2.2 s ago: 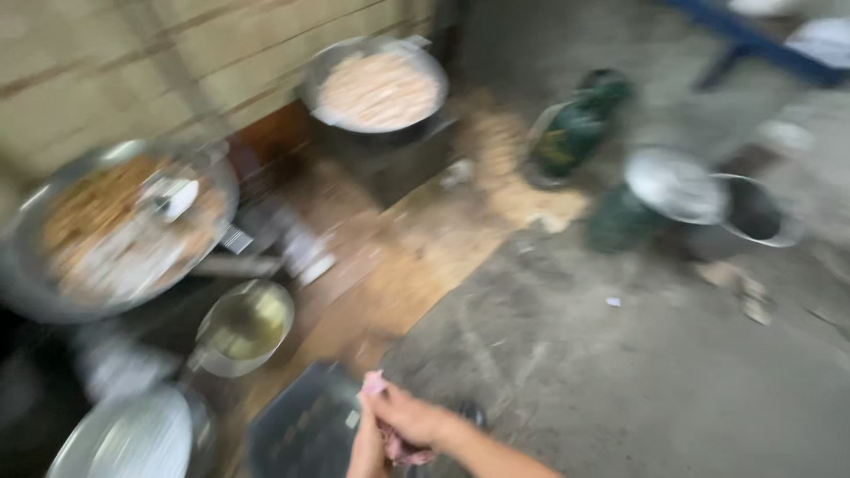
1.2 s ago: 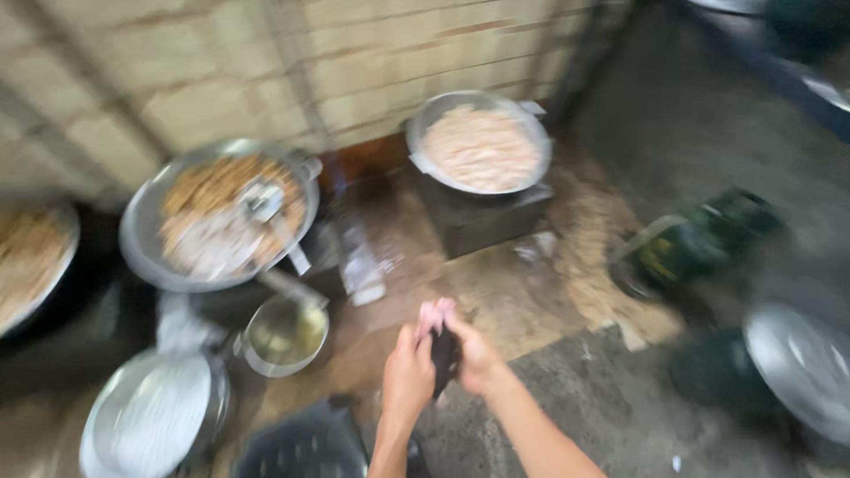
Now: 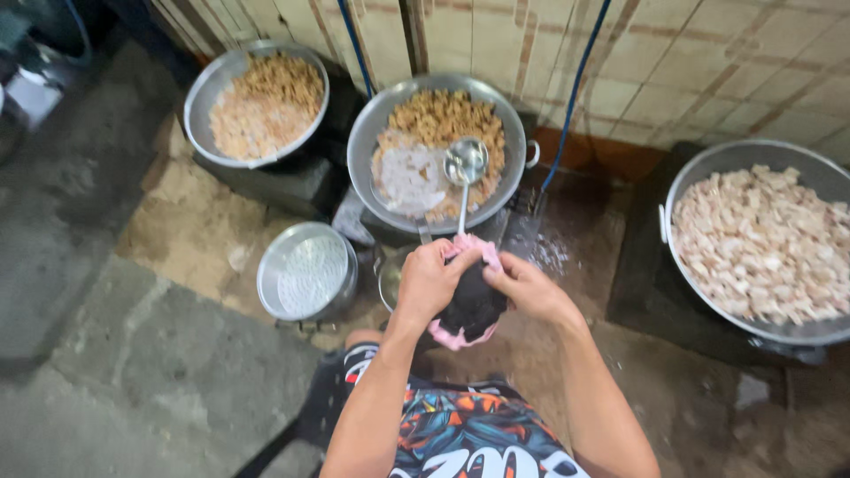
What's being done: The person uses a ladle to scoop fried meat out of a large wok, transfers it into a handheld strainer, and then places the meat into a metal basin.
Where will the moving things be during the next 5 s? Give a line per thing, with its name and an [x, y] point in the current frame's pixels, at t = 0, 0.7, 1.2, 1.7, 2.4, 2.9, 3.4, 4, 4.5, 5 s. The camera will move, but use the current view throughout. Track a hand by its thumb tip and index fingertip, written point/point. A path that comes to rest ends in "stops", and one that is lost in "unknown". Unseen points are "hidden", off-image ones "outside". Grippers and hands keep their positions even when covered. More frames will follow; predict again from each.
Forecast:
black and pink pot holder: [469, 295] [419, 248] [379, 284] [271, 394] hidden hidden hidden hidden hidden hidden
steel ladle: [466, 170] [466, 170] [466, 170] [466, 170] [466, 170] [467, 175] [473, 176] [496, 181] [491, 202] [492, 191]
long-handled wire strainer: [413, 186] [413, 186] [413, 186] [413, 186] [413, 189] [418, 190] [395, 181] [408, 218] [424, 291] [427, 315]
left hand: [475, 254]/[461, 257] [433, 231]/[431, 216] [381, 256]/[381, 256] [287, 368]/[288, 364] [350, 284]/[354, 292] [377, 293]/[381, 297] [321, 299]/[323, 295] [276, 349]/[280, 334] [288, 350]/[292, 336] [292, 348]/[302, 328]
right hand: [489, 274]/[482, 272] [440, 255]/[451, 260] [421, 282]/[433, 266] [374, 333]/[384, 312] [434, 312]/[449, 297] [454, 285]/[471, 290] [461, 256]/[460, 262] [476, 277]/[472, 276] [474, 275]/[474, 279] [478, 272]/[491, 267]

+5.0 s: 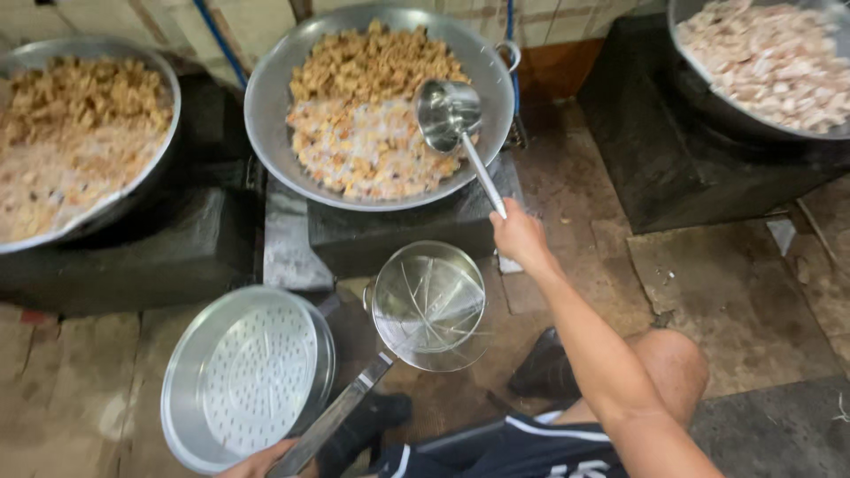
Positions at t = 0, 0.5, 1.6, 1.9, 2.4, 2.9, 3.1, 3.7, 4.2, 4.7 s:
steel ladle: [456, 125] [409, 117] [397, 132] [400, 153] [377, 163] [412, 169] [426, 174] [455, 272] [462, 288] [464, 277]
left hand: [305, 448]/[300, 416] [292, 423]/[291, 412] [287, 414]/[284, 411] [288, 416]/[284, 413] [291, 414]/[289, 411] [291, 415]/[290, 412] [298, 416]/[296, 405] [312, 420]/[307, 415] [301, 420]/[294, 420] [308, 413]/[305, 408]
right hand: [494, 213]/[504, 202] [465, 180]/[468, 163] [455, 178]/[461, 172] [443, 207]/[447, 202] [419, 219]/[430, 220] [461, 240]/[462, 241] [490, 263]/[483, 260] [532, 375]/[525, 367] [519, 380]/[522, 370] [528, 391]/[529, 358]

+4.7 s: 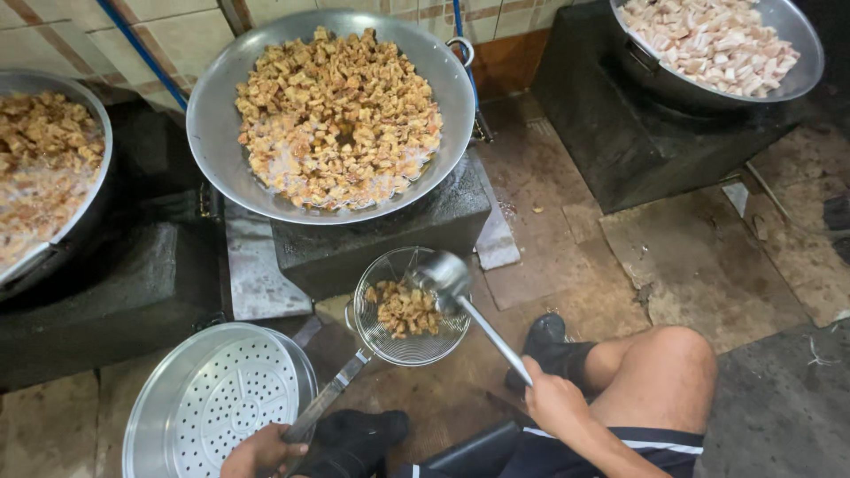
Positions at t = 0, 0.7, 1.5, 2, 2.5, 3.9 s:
steel ladle: [450, 284] [457, 239] [418, 79] [418, 124] [329, 149] [411, 203]
long-handled wire strainer: [404, 315] [406, 324] [408, 323] [417, 326] [411, 318] [399, 320]
left hand: [305, 450]/[302, 445] [300, 465]/[296, 457] [298, 438]/[290, 435] [300, 427]/[295, 425] [308, 440]/[303, 440] [311, 439]/[310, 436]
right hand: [531, 392]/[527, 357] [580, 373]/[554, 355] [458, 154]/[467, 131] [459, 196]/[471, 183] [376, 214]/[386, 219] [523, 312]/[499, 294]

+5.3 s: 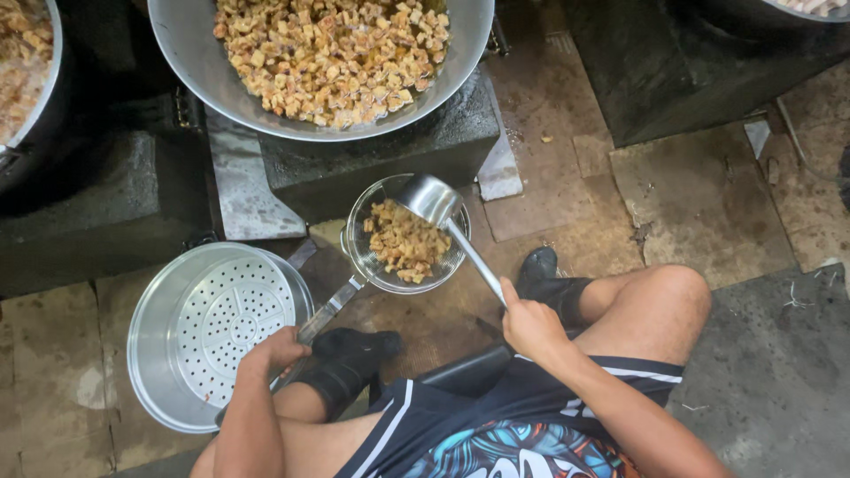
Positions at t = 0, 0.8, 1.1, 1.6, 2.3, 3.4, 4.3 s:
steel ladle: [436, 207] [446, 195] [457, 210] [421, 49] [411, 24] [416, 77] [459, 218]
left hand: [307, 352]/[302, 350] [310, 352]/[304, 350] [311, 355]/[301, 341] [336, 343]/[325, 317] [224, 188]/[237, 181] [209, 210]/[218, 204] [219, 220]/[225, 217]
right hand: [510, 316]/[508, 278] [518, 307]/[519, 268] [534, 307]/[517, 302] [511, 153]/[512, 162] [459, 106]/[469, 94] [511, 192]/[498, 186] [521, 310]/[517, 300]

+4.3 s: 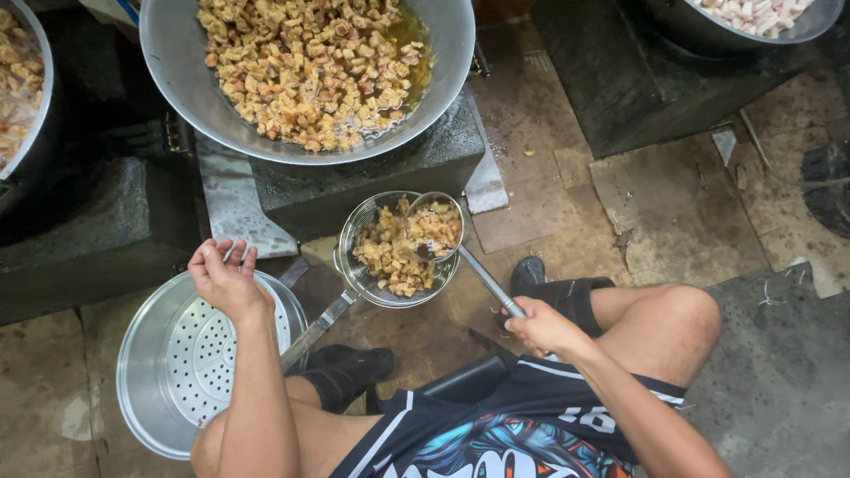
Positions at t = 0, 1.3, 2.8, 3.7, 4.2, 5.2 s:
steel ladle: [444, 236] [419, 216] [442, 197] [419, 98] [412, 8] [332, 97]
right hand: [508, 325]/[504, 315] [495, 321]/[493, 289] [514, 310]/[514, 273] [527, 216]/[509, 223] [467, 90]/[477, 69] [410, 144]/[407, 150]

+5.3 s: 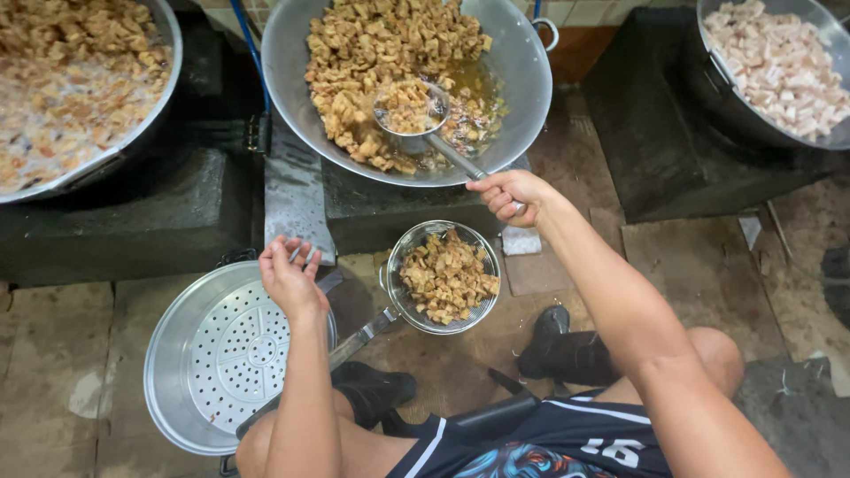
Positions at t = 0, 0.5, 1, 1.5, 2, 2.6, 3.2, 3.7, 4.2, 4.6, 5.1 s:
steel ladle: [420, 123] [467, 144] [497, 244] [497, 290] [494, 282] [486, 280] [482, 275] [482, 267] [479, 255] [487, 256] [469, 254]
right hand: [480, 182]/[474, 186] [545, 251]/[529, 243] [584, 369]/[567, 355] [560, 400]/[551, 387] [551, 388]/[544, 374] [541, 385]/[535, 370] [535, 380]/[532, 363] [534, 377]/[535, 356] [532, 367]/[534, 343] [534, 370]/[536, 346] [528, 372]/[528, 345]

